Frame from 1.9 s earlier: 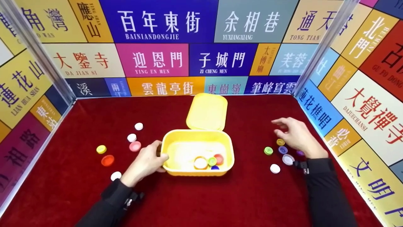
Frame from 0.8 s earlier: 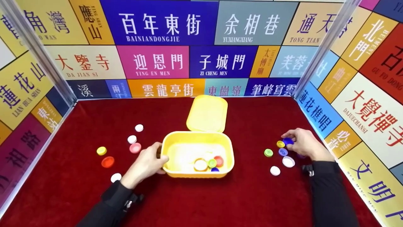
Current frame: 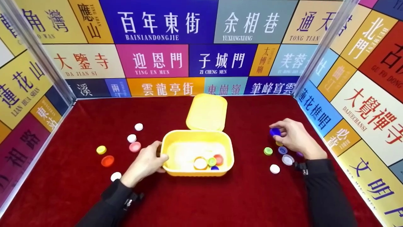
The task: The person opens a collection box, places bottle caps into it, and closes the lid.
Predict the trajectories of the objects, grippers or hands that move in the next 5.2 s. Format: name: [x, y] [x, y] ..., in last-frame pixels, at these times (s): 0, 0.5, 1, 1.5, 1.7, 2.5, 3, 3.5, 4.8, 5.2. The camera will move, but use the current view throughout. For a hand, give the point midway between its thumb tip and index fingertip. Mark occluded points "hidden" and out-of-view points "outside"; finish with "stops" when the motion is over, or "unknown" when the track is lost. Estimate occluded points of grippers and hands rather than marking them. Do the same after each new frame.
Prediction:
dark blue bottle cap: [275, 132] [252, 133] [215, 140] [206, 150] stops
green bottle cap: [268, 151] [268, 151] [268, 151] [268, 151] [268, 151] [268, 151] [268, 151] [268, 151] [265, 152] [254, 145]
right hand: [275, 130] [253, 131] [217, 140] [207, 148] [207, 146] [225, 134] [254, 132] [262, 146] [263, 151] [253, 144]

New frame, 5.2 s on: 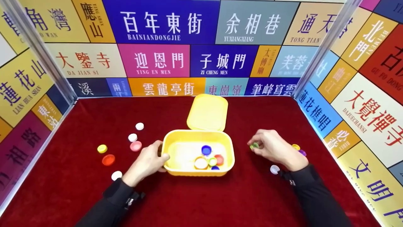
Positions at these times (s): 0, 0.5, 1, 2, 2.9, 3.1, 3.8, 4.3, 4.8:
green bottle cap: [254, 146] [224, 138] [201, 149] [197, 152] stops
right hand: [253, 145] [222, 138] [202, 148] [208, 146] [261, 126] [271, 131] [280, 138] [282, 141] [269, 136]

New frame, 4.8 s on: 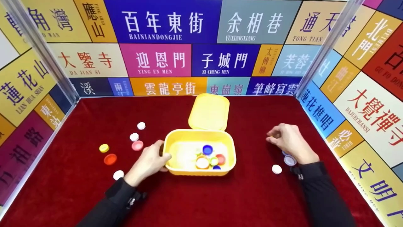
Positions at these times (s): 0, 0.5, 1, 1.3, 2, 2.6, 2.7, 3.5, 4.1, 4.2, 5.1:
yellow bottle cap: hidden [246, 137] [228, 148] [225, 153] [222, 159] stops
right hand: [271, 135] [246, 137] [228, 148] [226, 153] [229, 150] [236, 145] [238, 143] [267, 130] [297, 137] [299, 140] [297, 140]

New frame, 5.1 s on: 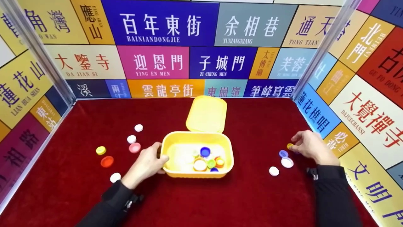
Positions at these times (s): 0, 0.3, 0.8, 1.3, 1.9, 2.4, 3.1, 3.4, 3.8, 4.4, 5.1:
yellow bottle cap: [290, 146] [291, 146] [291, 147] [291, 147] [291, 147] [291, 147] hidden hidden hidden [290, 145] [274, 136]
right hand: [294, 142] [286, 140] [254, 132] [221, 156] [227, 148] [235, 141] [264, 128] [277, 128] [287, 137] [292, 142] [274, 135]

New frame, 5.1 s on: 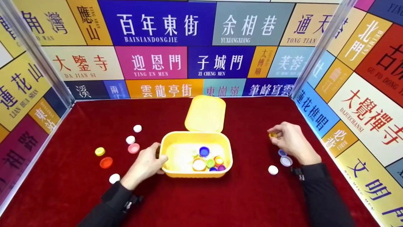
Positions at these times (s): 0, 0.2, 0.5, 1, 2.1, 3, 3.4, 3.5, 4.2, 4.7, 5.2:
yellow bottle cap: [273, 135] [264, 133] [248, 135] [223, 147] [215, 155] stops
right hand: [273, 133] [265, 132] [248, 134] [224, 146] [226, 147] [235, 140] [251, 131] [257, 130] [279, 139] [281, 147] [280, 145]

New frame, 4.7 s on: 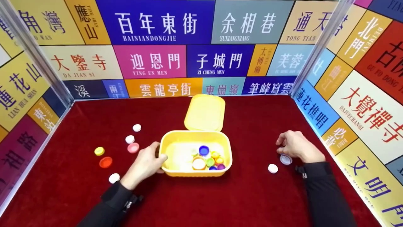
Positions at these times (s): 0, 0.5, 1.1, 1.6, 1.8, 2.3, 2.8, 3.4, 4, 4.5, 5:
light blue bottle cap: hidden hidden [272, 135] [238, 138] [227, 146] [220, 154] [219, 159] stops
right hand: [280, 146] [279, 144] [271, 132] [239, 137] [228, 145] [221, 154] [223, 152] [235, 140] [259, 133] [277, 145] [282, 157]

